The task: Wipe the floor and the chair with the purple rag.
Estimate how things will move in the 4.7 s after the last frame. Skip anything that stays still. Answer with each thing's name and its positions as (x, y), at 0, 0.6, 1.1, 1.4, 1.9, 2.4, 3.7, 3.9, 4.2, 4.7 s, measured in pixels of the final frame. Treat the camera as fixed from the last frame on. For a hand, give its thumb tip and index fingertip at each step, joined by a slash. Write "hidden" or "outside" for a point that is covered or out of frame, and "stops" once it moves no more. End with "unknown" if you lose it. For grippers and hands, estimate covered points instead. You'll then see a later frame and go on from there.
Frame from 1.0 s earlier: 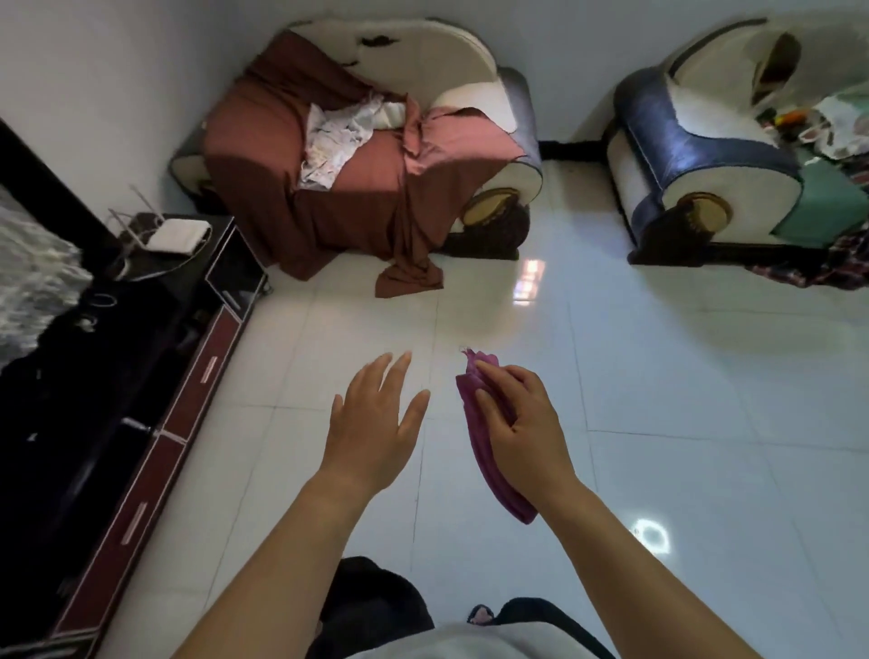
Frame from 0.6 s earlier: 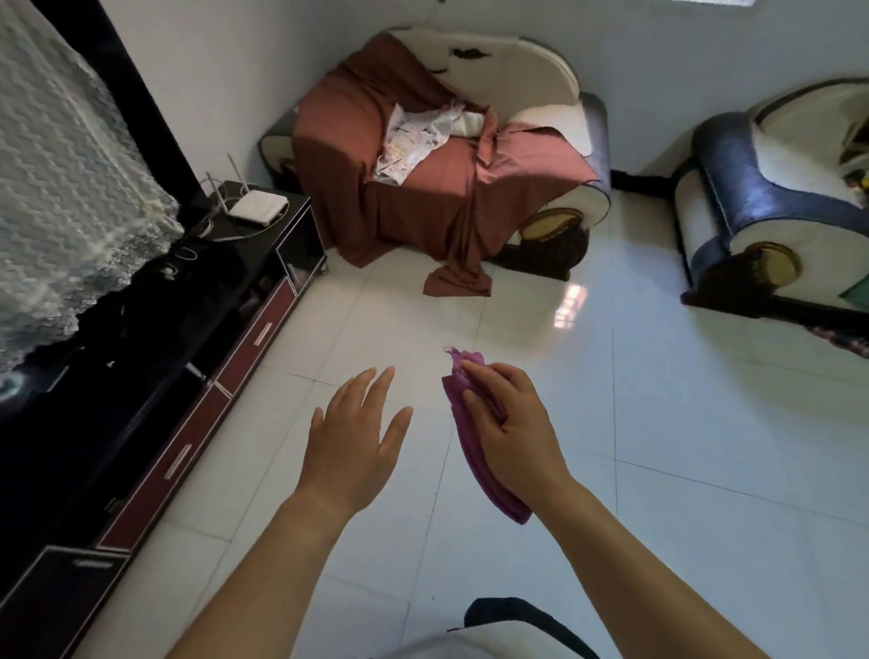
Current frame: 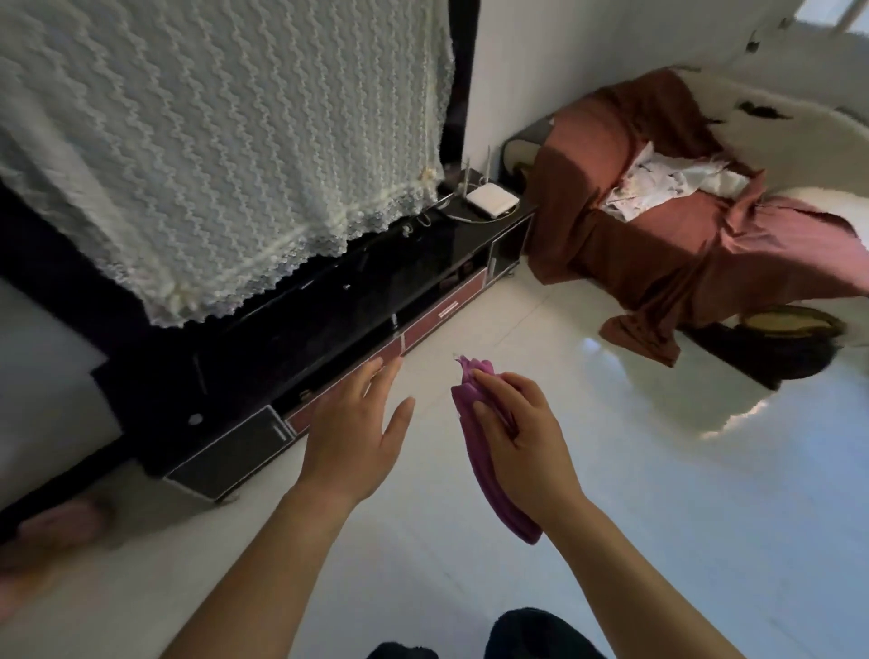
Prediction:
purple rag: (483, 448) (149, 403) outside outside outside hidden hidden hidden outside outside
left hand: (413, 396)/(398, 357) (37, 435)/(14, 425) outside outside outside unknown
right hand: (481, 401)/(471, 370) (112, 378)/(86, 362) outside outside outside unknown

